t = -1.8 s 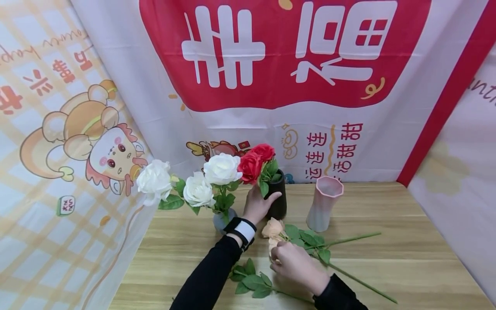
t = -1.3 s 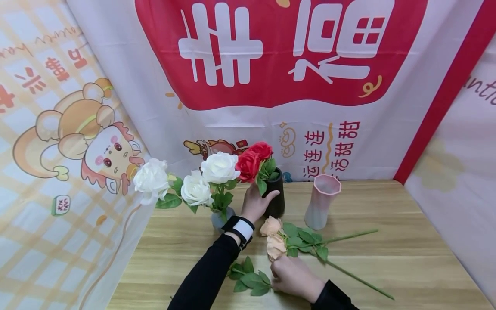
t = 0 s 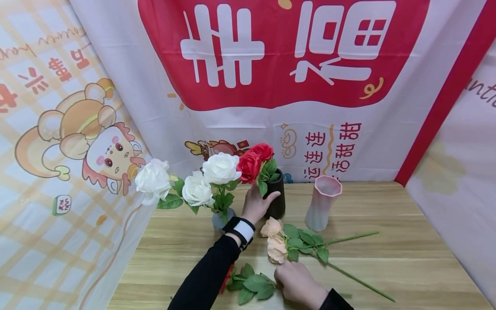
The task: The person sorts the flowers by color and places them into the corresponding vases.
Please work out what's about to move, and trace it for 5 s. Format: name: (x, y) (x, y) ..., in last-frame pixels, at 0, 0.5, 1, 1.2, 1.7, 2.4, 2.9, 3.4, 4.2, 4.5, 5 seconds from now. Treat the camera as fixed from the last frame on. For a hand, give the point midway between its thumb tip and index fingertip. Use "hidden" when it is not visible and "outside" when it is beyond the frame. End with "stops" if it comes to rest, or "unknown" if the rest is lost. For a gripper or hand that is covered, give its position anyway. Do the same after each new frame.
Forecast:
red rose: (265, 285) (273, 279) (293, 259) (300, 253) (306, 241) (307, 211) (314, 183) (339, 161) (355, 141) (339, 142) (300, 148)
right hand: (283, 283) (292, 276) (309, 255) (313, 248) (316, 234) (313, 223) (304, 214) (310, 178) (320, 152) (308, 153) (282, 160)

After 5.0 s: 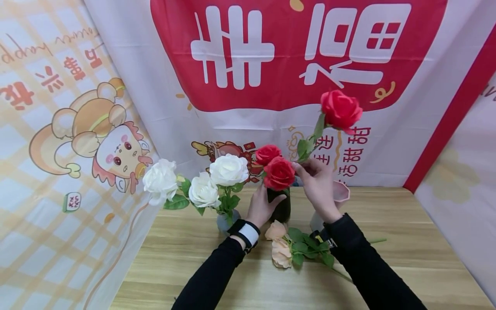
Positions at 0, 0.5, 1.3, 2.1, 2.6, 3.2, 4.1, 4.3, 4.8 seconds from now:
red rose: (308, 152) (285, 167) (290, 172) stops
peach rose: (319, 251) (319, 251) (319, 251) (319, 251) (319, 251) (340, 261) (332, 259) (333, 263) (330, 267)
left hand: (275, 185) (274, 185) (272, 185) (273, 192) (309, 213) (312, 208) (327, 195) stops
right hand: (290, 163) (276, 177) (281, 189) (305, 242) (327, 245) (323, 250) (325, 258) (327, 260) (332, 266)

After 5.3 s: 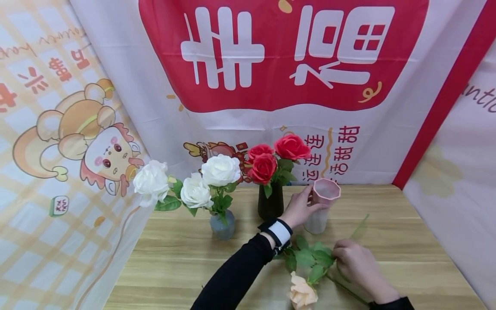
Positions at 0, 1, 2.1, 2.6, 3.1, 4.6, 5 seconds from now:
peach rose: (327, 261) (369, 223) (415, 182) (417, 180) (406, 178) (327, 173) (319, 175)
right hand: (332, 258) (356, 227) (396, 180) (405, 175) (389, 175) (322, 182) (322, 183)

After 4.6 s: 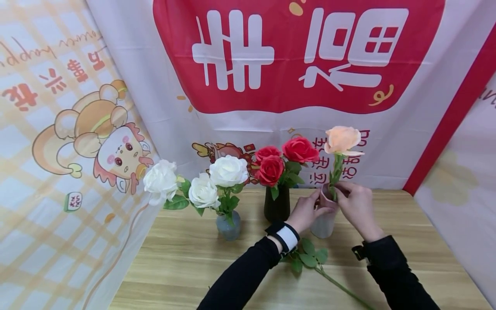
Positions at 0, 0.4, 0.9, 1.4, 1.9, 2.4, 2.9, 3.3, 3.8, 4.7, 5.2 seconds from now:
peach rose: (336, 177) (327, 178) stops
peach rose: (317, 269) (317, 269) (317, 269) (317, 269) (317, 269) (317, 269) (316, 268) (317, 266) (327, 266) (334, 259) (343, 252)
right hand: (330, 186) (330, 187) (341, 194) (345, 202) (335, 223) (315, 267) (316, 268) (320, 268) (331, 264) (343, 259) (348, 250)

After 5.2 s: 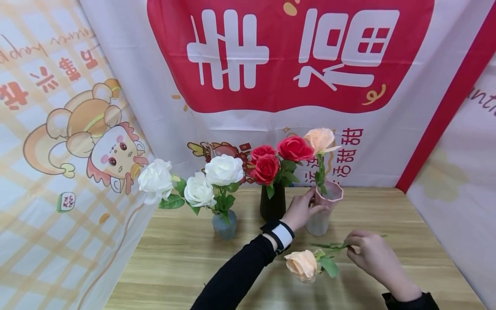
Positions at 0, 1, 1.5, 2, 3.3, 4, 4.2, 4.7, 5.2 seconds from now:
peach rose: (337, 249) (352, 226) (360, 213) (374, 207) (402, 191) (423, 183) (430, 181) (420, 182) (395, 174)
right hand: (342, 247) (348, 231) (352, 225) (360, 218) (384, 198) (412, 182) (418, 179) (406, 180) (375, 178)

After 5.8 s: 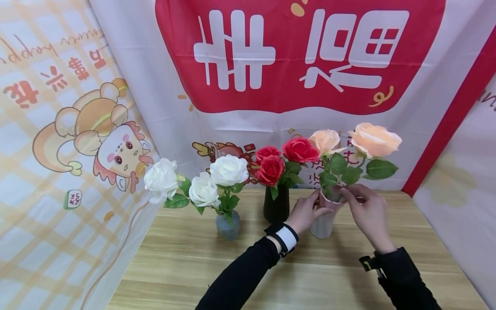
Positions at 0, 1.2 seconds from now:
peach rose: (346, 177) (332, 185)
left hand: (326, 198) (308, 218)
right hand: (339, 190) (346, 211)

